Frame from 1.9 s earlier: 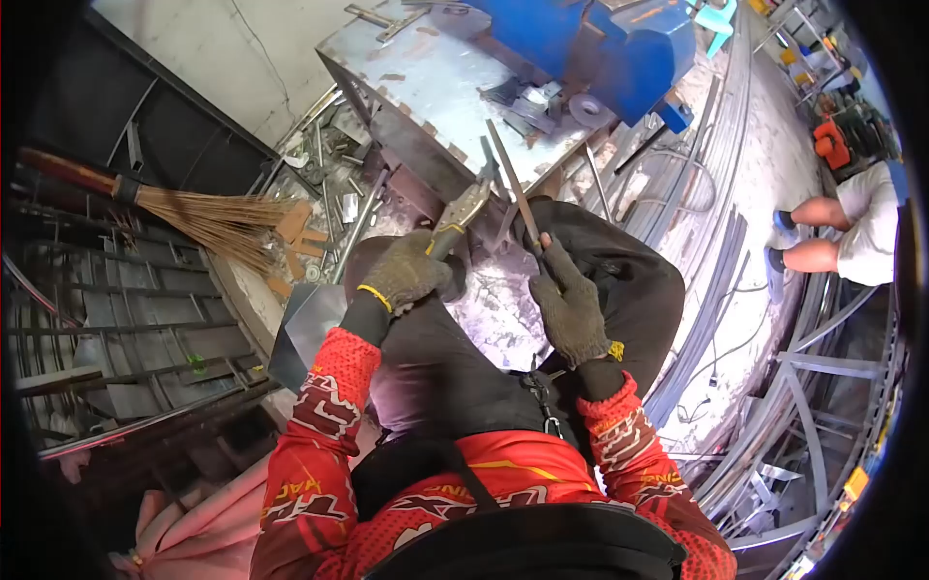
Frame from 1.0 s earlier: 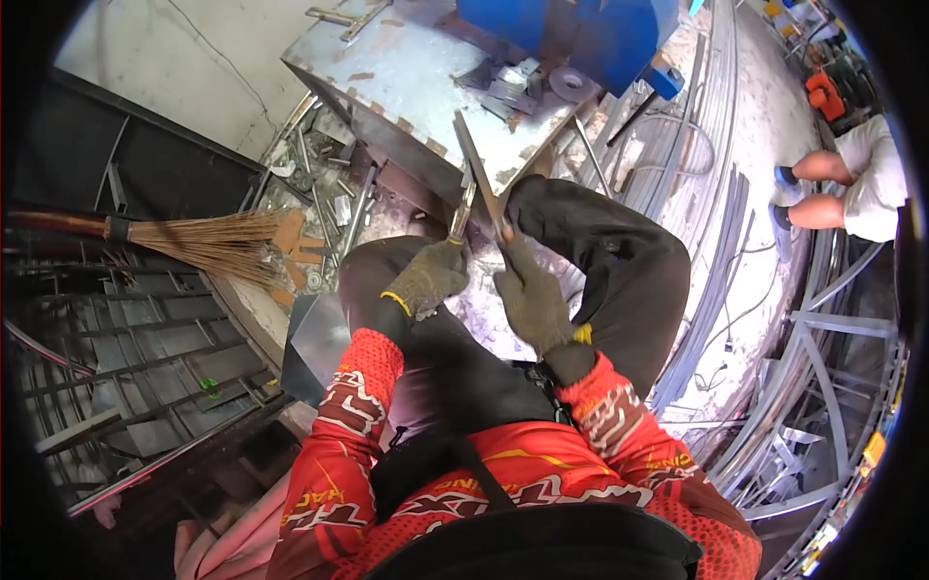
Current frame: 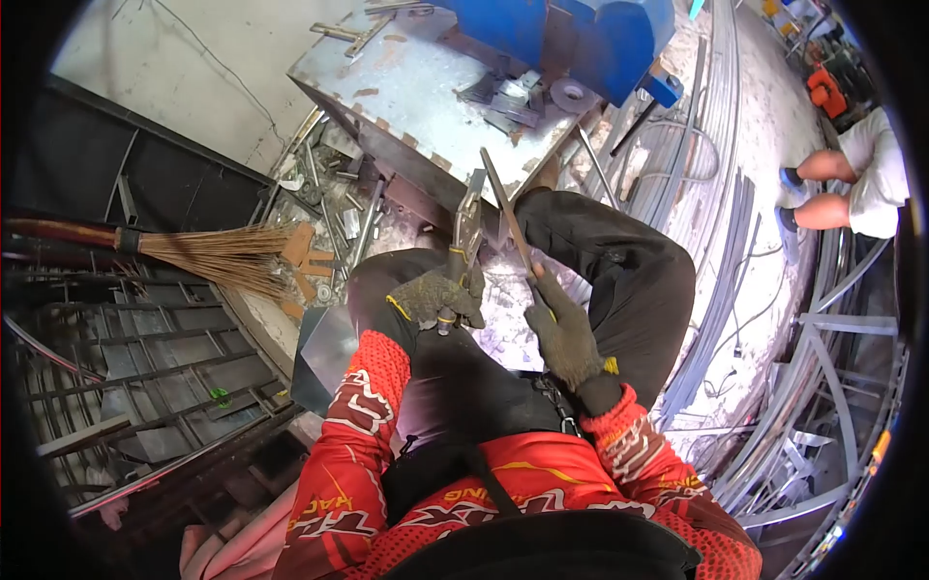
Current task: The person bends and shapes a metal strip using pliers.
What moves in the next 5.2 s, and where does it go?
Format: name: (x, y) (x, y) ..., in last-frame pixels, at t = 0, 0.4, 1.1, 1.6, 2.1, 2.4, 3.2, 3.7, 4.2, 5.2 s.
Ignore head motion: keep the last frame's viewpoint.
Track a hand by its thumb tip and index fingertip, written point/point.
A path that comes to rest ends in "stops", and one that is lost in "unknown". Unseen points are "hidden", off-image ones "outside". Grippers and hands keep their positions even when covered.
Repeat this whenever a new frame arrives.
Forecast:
locking pliers: (464, 235) (465, 237) (470, 233) (479, 286) (481, 280) (490, 281) (416, 191) (444, 230) (470, 252) (472, 243)
metal file with yellow and black handle: (512, 225) (513, 220) (567, 248) (523, 115) (539, 129) (565, 125) (573, 175) (553, 222) (526, 244) (508, 238)
small flat metal strip: (476, 181) (477, 181) (483, 178) (507, 251) (535, 243) (546, 234) (473, 151) (485, 183) (479, 189) (477, 183)
left hand: (478, 306)/(469, 303) (478, 313)/(472, 300) (473, 297)/(471, 285) (478, 313)/(479, 276) (465, 305)/(456, 275) (479, 322)/(475, 281) (393, 229)/(377, 201) (434, 274)/(410, 247) (480, 290)/(463, 260) (480, 282)/(468, 259)
right hand: (530, 309)/(538, 265) (532, 294)/(533, 255) (580, 347)/(587, 302) (532, 250)/(531, 218) (559, 244)/(556, 220) (566, 226)/(562, 217) (594, 282)/(609, 219) (570, 312)/(581, 265) (548, 335)/(555, 289) (523, 322)/(528, 278)

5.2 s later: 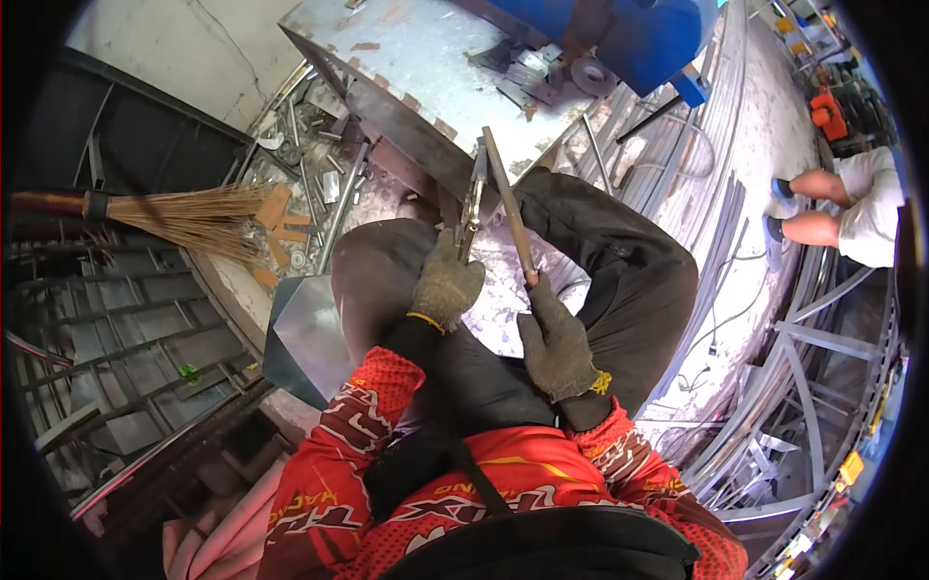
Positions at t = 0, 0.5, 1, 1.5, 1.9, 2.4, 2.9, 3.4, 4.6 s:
metal file with yellow and black handle: (515, 222) (503, 193) (498, 187) (500, 206) (504, 208) (482, 174) (465, 143) (471, 146) (468, 129)
small flat metal strip: (480, 157) (478, 159) (471, 149) (473, 147) (475, 152) (466, 153) (462, 153) (470, 155) (470, 152)
left hand: (475, 264)/(462, 238) (467, 259)/(451, 235) (461, 250)/(445, 225) (461, 249)/(446, 225) (460, 254)/(445, 230) (461, 250)/(447, 226) stops
right hand: (525, 314)/(534, 267) (519, 286)/(526, 234) (511, 282)/(519, 233) (509, 297)/(519, 244) (512, 299)/(523, 246) (497, 260)/(503, 209) (490, 228)/(494, 176) (487, 216)/(488, 173) (486, 207)/(492, 168)

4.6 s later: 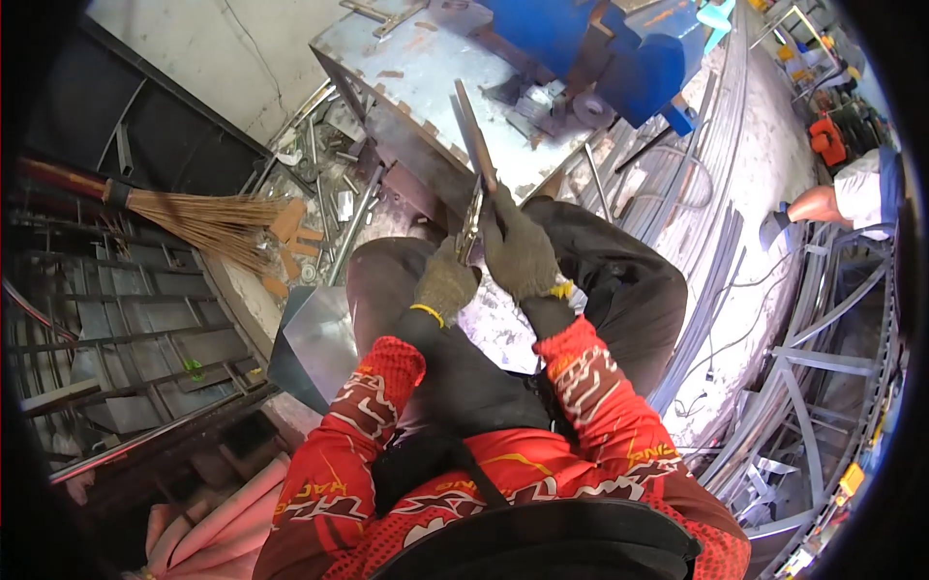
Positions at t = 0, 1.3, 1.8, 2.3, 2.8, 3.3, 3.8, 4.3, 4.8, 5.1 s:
locking pliers: (470, 228) (481, 262) (491, 276) (496, 282) (494, 279) (496, 282) (489, 266) (474, 230) stops
metal file with yellow and black handle: (480, 154) (594, 172) (578, 168) (579, 169) (591, 164) (585, 169) (590, 159) (531, 214) (517, 216) (511, 189)
small flat metal strip: (480, 177) (515, 215) (541, 242) (534, 250) (539, 250) (535, 255) (525, 223) (493, 175) stops
left hand: (470, 264)/(460, 241) (483, 305)/(475, 261) (488, 312)/(478, 261) (492, 305)/(488, 278) (495, 294)/(487, 276) (491, 297)/(489, 280) (491, 294)/(480, 278) (477, 265)/(465, 247) stops
right hand: (493, 223)/(500, 189) (566, 240)/(565, 221) (566, 256)/(563, 240) (557, 261)/(561, 244) (563, 260)/(566, 244) (559, 261)/(560, 250) (564, 247)/(562, 225) (538, 314)/(553, 262) (517, 313)/(529, 262) (508, 275)/(523, 222)

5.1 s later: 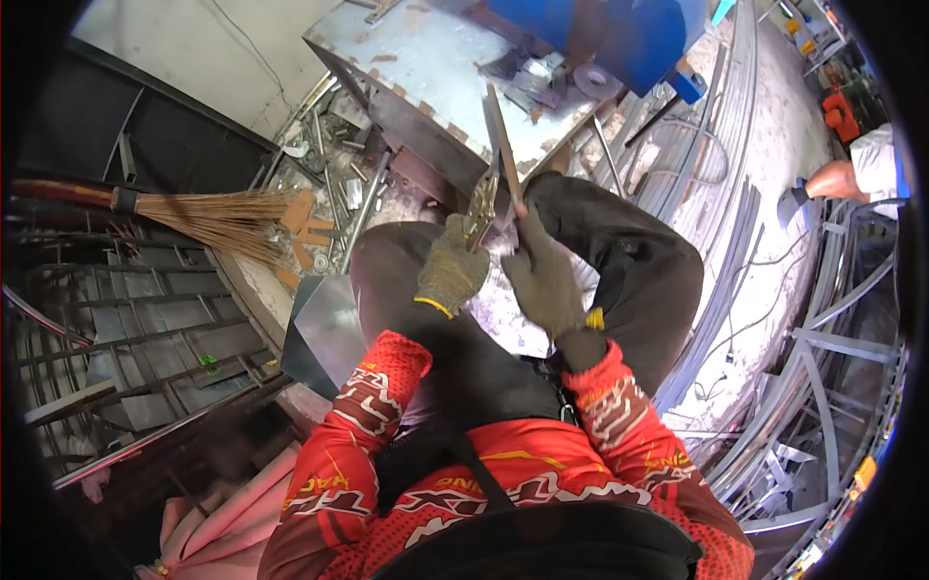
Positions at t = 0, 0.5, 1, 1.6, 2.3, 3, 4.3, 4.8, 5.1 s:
locking pliers: (479, 215) (474, 213) (496, 204) (487, 168) (435, 72) (421, 79) (565, 172) (491, 162) (582, 177)
metal file with yellow and black handle: (509, 165) (586, 233) (563, 228) (517, 169) (423, 60) (455, 40) (611, 143) (509, 62) (634, 87)
small flat metal strip: (495, 159) (473, 134) (485, 134) (463, 80) (418, 4) hidden (425, 40) stops
left hand: (480, 250)/(466, 226) (477, 213)/(493, 228) (488, 215)/(505, 219) (483, 197)/(482, 170) (445, 97)/(411, 76) (420, 88)/(405, 77) (539, 216)/(523, 183) (457, 198)/(460, 181) (549, 193)/(547, 187)
right hand: (510, 255)/(525, 199) (529, 298)/(544, 288) (502, 280)/(514, 278) (488, 244)/(505, 237) (447, 142)/(479, 124) (478, 116)/(486, 107) (563, 219)/(536, 224) (500, 114)/(502, 88) (570, 221)/(548, 195)

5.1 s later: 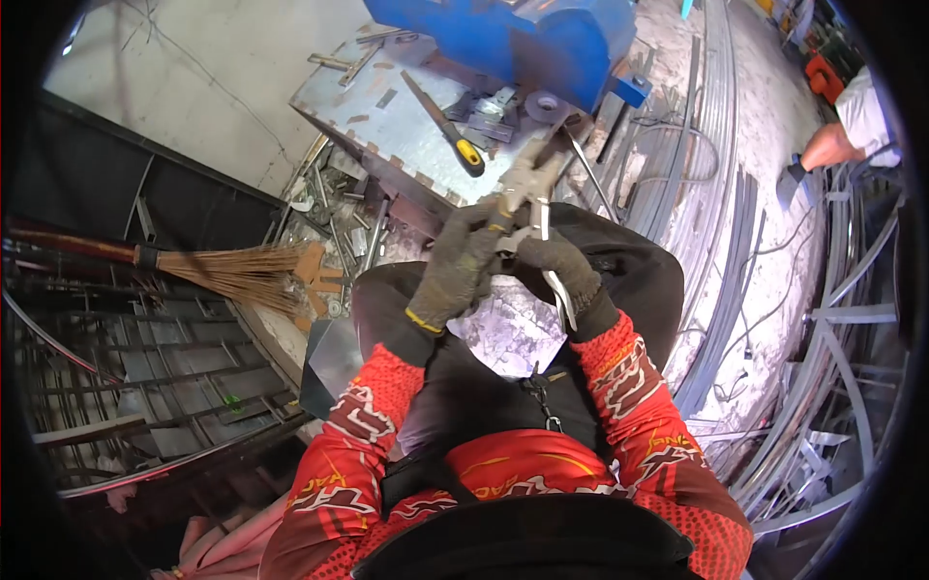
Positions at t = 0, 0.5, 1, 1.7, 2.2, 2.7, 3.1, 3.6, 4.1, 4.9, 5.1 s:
locking pliers: (525, 203) (565, 216) (560, 217) (546, 219) (533, 225) (525, 232) (526, 229) (527, 239) (520, 252) (512, 250) (510, 250)
small flat metal strip: hidden hidden hidden (487, 100) (490, 119) (500, 127) (509, 126) (488, 155) (500, 192) (492, 198) (490, 198)
left hand: (493, 223)/(496, 218) (493, 133)/(499, 118) (495, 135)/(498, 122) (469, 105)/(479, 89) (477, 133)/(485, 116) (490, 139)/(500, 105) (507, 144)/(506, 119) (477, 126)/(481, 140) (489, 178)/(491, 173) (486, 196)/(494, 177) (482, 194)/(486, 176)
right hand: (519, 246)/(499, 225) (557, 226)/(545, 218) (552, 231)/(539, 222) (529, 238)/(526, 246) (518, 250)/(515, 229) (509, 251)/(510, 241) (508, 255)/(511, 242) (515, 254)/(513, 238) (513, 268)/(513, 232) (497, 265)/(502, 243) (495, 266)/(502, 245)

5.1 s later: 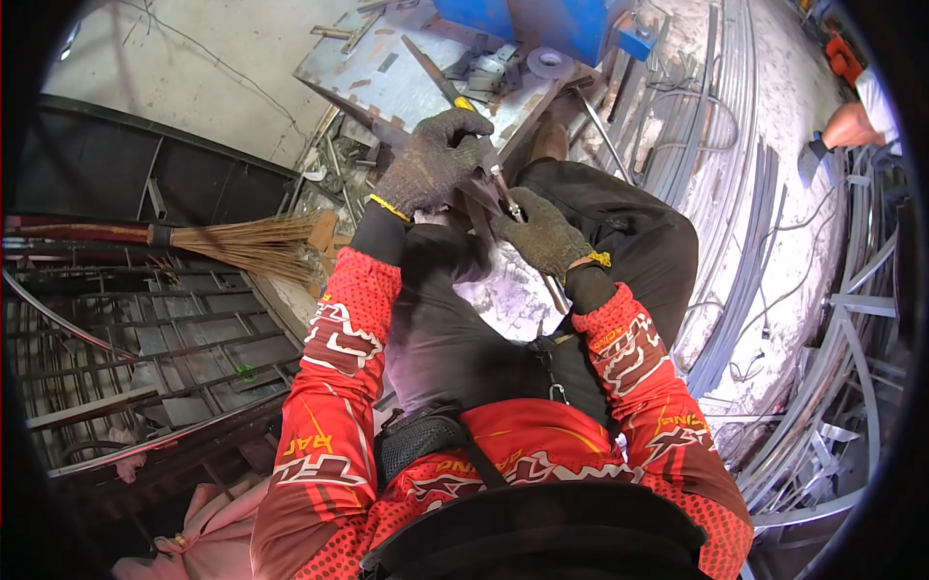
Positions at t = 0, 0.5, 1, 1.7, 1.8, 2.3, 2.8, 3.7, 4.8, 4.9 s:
locking pliers: (512, 207) (509, 206) (508, 209) (504, 213) (504, 213) (503, 206) (509, 194) (485, 238) (485, 220) (480, 222)
metal file with yellow and black handle: (444, 84) (444, 84) (444, 84) (444, 84) (444, 84) (444, 84) (444, 84) (444, 84) (491, 149) (497, 172)
small flat metal strip: (488, 152) (482, 151) (477, 151) (478, 156) (478, 156) (471, 148) (492, 134) (461, 173) (488, 163) (484, 163)
left hand: (478, 148)/(484, 131) (475, 146)/(482, 131) (470, 143)/(477, 128) (467, 146)/(472, 129) (468, 145)/(471, 129) (461, 144)/(469, 125) (536, 286)/(519, 249) (517, 298)/(524, 290) (496, 247)/(485, 230) (489, 241)/(478, 225)
right hand: (496, 223)/(504, 202) (489, 222)/(503, 210) (493, 223)/(507, 205) (489, 230)/(502, 197) (489, 229)/(503, 197) (490, 220)/(507, 210) (490, 214)/(500, 204) (473, 243)/(474, 244) (534, 165)/(541, 143) (556, 215)/(563, 178)

